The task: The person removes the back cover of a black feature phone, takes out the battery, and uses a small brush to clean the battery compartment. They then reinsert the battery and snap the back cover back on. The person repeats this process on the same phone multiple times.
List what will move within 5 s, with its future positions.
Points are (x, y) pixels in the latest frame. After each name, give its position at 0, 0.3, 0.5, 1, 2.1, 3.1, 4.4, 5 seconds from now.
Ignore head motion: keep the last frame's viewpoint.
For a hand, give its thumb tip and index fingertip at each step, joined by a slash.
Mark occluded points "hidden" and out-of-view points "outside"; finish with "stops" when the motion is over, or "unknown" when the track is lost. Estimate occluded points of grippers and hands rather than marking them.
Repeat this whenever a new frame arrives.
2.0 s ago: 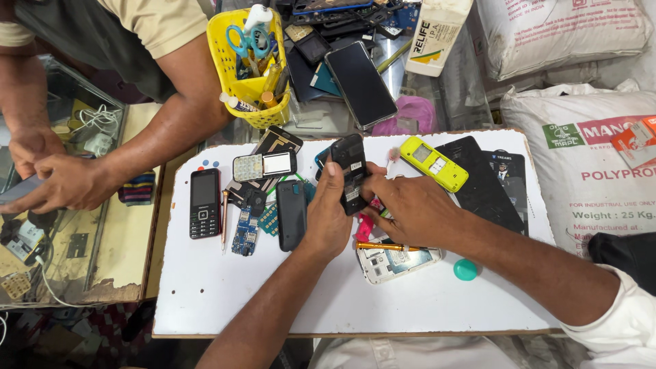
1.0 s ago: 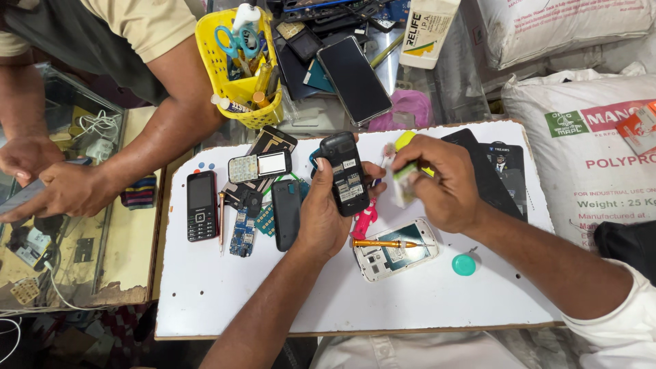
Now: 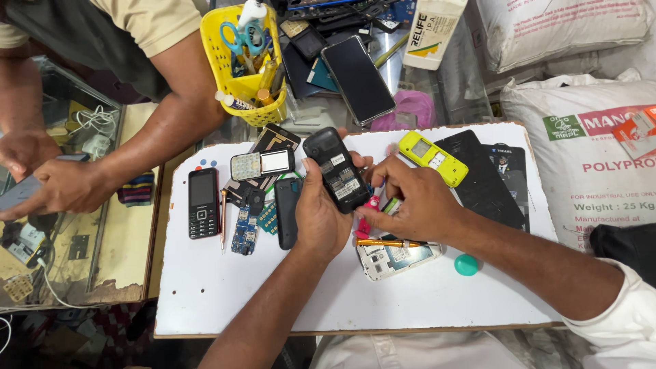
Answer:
black feature phone: (337, 170) (344, 152) (379, 175) (383, 197) (378, 198) (370, 180) (374, 171) (372, 171)
white and green phone battery: (392, 208) (407, 203) (433, 187) (426, 194) (419, 197) (412, 137) (384, 159) (373, 167)
left hand: (301, 160)/(336, 132) (323, 167)/(324, 126) (364, 171)/(352, 142) (383, 187)/(393, 186) (377, 180)/(391, 186) (351, 180)/(375, 155) (369, 187)/(358, 144) (369, 189)/(359, 143)
right hand: (362, 218)/(375, 184) (379, 172)/(377, 168) (409, 152)/(402, 152) (399, 165)/(389, 164) (392, 167)/(384, 168) (421, 148)/(407, 121) (394, 174)/(393, 163) (385, 194)/(377, 173)

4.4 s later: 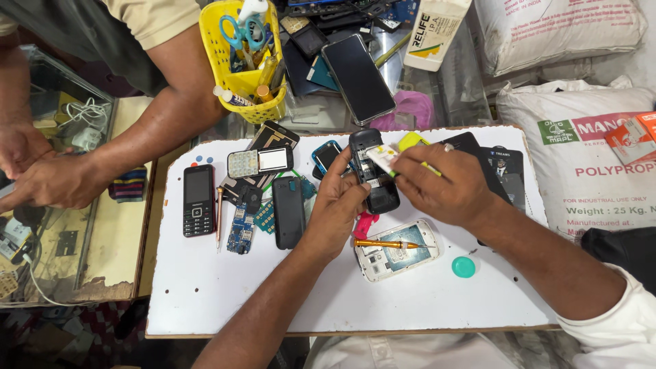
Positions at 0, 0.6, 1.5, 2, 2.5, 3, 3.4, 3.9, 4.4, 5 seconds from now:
black feature phone: (373, 171) (371, 171) (380, 177) (381, 177) (388, 183) (391, 157) (365, 161) (375, 167) (379, 170) (382, 160)
white and green phone battery: (385, 159) (373, 167) (383, 177) (383, 176) (389, 180) hidden hidden hidden hidden hidden
left hand: (368, 187)/(358, 143) (369, 188)/(359, 142) (373, 181)/(373, 152) (367, 177)/(376, 152) (371, 180)/(375, 154) (355, 167)/(354, 147) (363, 174)/(359, 169) (372, 181)/(362, 181) (376, 185)/(368, 180) (378, 311)/(388, 235)
right hand: (395, 174)/(395, 163) (385, 194)/(378, 172) (387, 206)/(384, 130) (385, 205)/(387, 132) (381, 192)/(385, 139) (412, 178)/(415, 178) (409, 185)/(399, 157) (393, 183)/(391, 177) (400, 185)/(406, 181) (404, 176)/(411, 172)

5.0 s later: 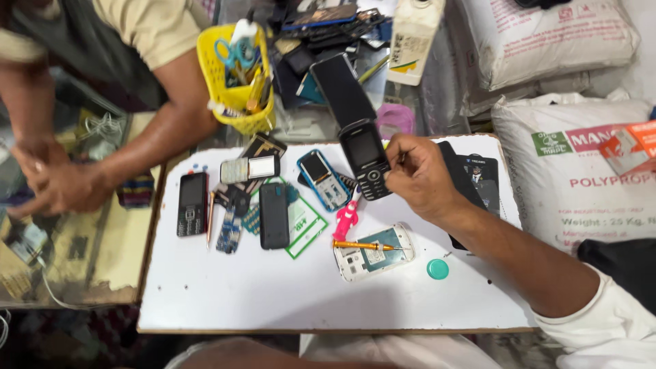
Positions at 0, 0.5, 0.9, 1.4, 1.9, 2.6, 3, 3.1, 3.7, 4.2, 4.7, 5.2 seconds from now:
black feature phone: (367, 160) (368, 161) (399, 140) (368, 159) (356, 173) stops
left hand: (328, 279)/(338, 212) (242, 62)/(238, 45) (258, 61)/(253, 54) (332, 177)/(330, 163) (345, 176)/(339, 186) (345, 174)/(337, 183) stops
right hand: (388, 176)/(393, 172) (391, 177)/(397, 171) (423, 164)/(426, 151) (391, 177)/(395, 171) (372, 187)/(379, 183) stops

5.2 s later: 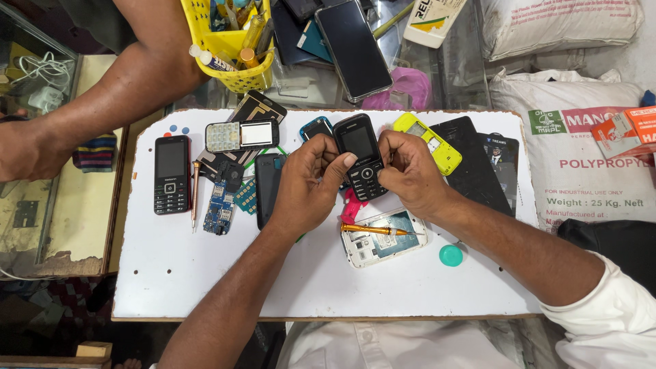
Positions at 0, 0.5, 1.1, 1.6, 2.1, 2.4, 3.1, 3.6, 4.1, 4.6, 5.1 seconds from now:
left hand: (352, 157)/(339, 167) (352, 158)/(339, 167) (351, 157)/(337, 169) (350, 159)/(336, 170) (349, 156)/(342, 163) (355, 157)/(354, 157) (370, 201)/(342, 110) (372, 200)/(346, 110) stops
right hand: (378, 173)/(386, 171) (377, 174)/(387, 171) (377, 174)/(386, 171) (377, 175)/(383, 171) (376, 176)/(372, 168) (375, 177)/(385, 171) stops

